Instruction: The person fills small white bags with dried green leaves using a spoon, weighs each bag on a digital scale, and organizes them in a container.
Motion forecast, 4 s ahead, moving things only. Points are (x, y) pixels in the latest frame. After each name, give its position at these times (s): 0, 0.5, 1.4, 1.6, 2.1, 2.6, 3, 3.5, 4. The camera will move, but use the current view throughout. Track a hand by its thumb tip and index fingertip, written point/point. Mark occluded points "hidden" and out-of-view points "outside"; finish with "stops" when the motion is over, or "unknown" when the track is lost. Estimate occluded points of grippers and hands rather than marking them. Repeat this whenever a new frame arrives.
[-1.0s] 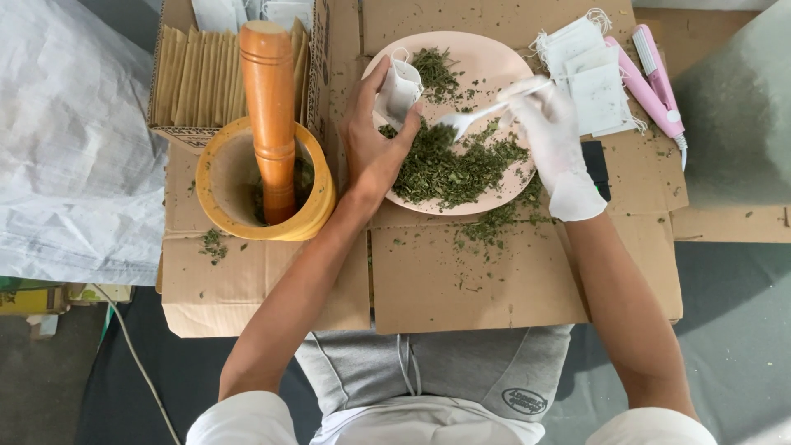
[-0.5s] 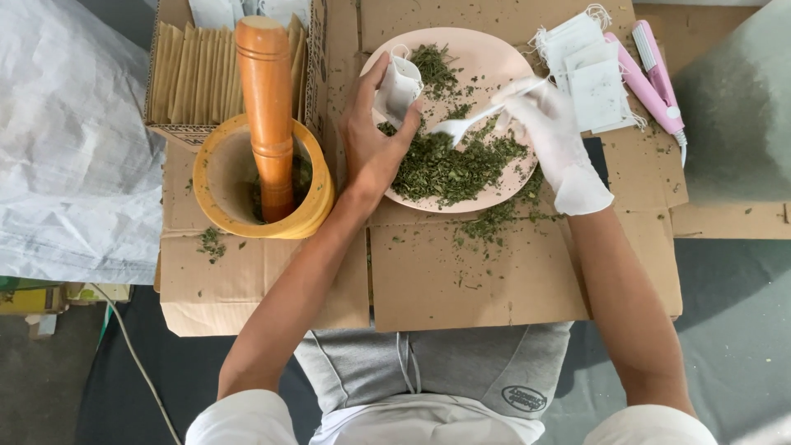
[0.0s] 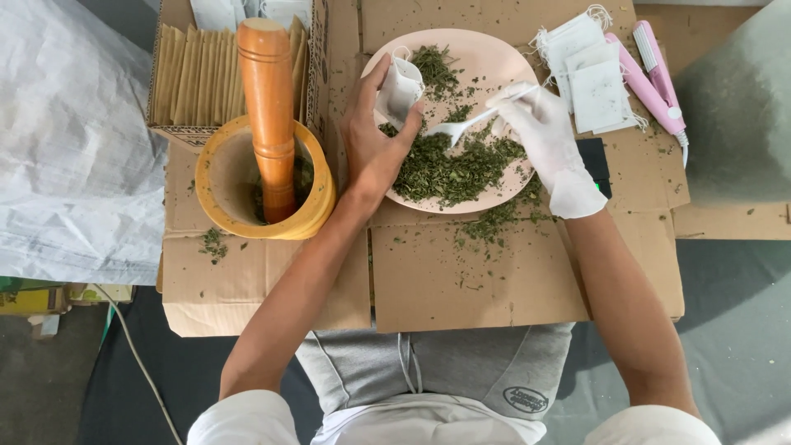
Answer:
small white drawstring tea bag: (400, 88) (430, 111) (420, 104) (401, 86) stops
white plastic spoon: (476, 119) (519, 81) (503, 86) (465, 125) (470, 127) (495, 104) (466, 127) (465, 128) (474, 128)
left hand: (421, 105)/(385, 57) (443, 128)/(426, 74) (437, 122)/(411, 67) (425, 106)/(378, 57) stops
right hand: (497, 102)/(488, 103) (567, 68)/(564, 68) (543, 94)/(527, 88) (495, 106)/(484, 105) (498, 108)/(485, 110) (522, 90)/(512, 89) (483, 112)/(475, 114) (486, 112)/(475, 115) (495, 107)/(487, 109)

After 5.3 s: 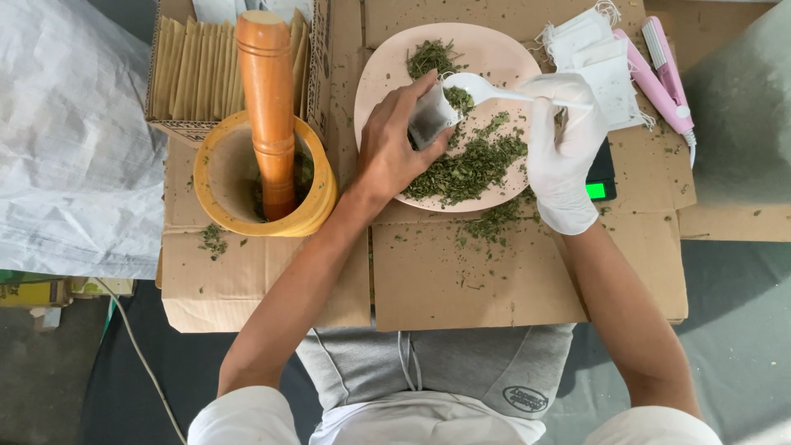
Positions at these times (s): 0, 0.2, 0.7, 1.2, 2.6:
small white drawstring tea bag: (431, 116) (433, 113) (423, 67) (502, 80) (493, 112)
white plastic spoon: (498, 93) (501, 88) (469, 130) (477, 142) (477, 142)
left hand: (450, 127)/(433, 73) (451, 129)/(432, 72) (442, 89)/(410, 46) (486, 91)/(477, 49) (490, 108)/(488, 105)
right hand: (545, 95)/(532, 91) (541, 97)/(530, 95) (479, 121)/(488, 95) (515, 96)/(514, 86) (514, 98)/(516, 93)

